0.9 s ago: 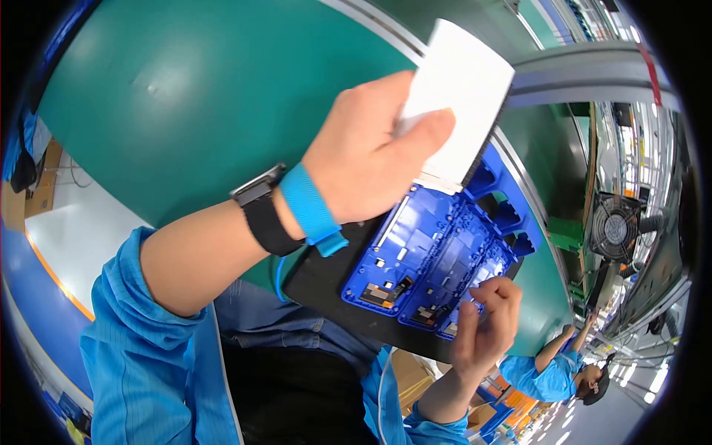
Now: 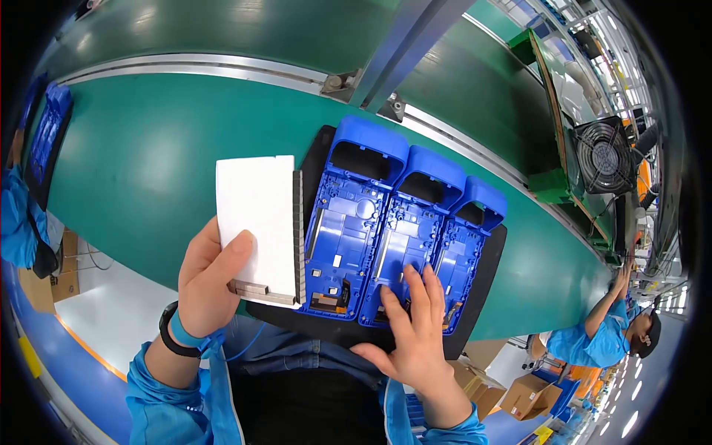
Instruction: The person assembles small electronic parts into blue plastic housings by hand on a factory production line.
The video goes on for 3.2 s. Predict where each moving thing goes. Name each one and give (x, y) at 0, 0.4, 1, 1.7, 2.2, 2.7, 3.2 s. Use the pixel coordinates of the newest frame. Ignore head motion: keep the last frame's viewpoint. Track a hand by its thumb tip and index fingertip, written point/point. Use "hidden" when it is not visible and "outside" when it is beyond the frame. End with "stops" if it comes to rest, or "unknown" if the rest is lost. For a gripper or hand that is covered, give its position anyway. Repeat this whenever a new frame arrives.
right hand: (360, 342)/(390, 292) (396, 307)/(405, 290) (393, 295)/(396, 286) (398, 296)/(397, 288) stops

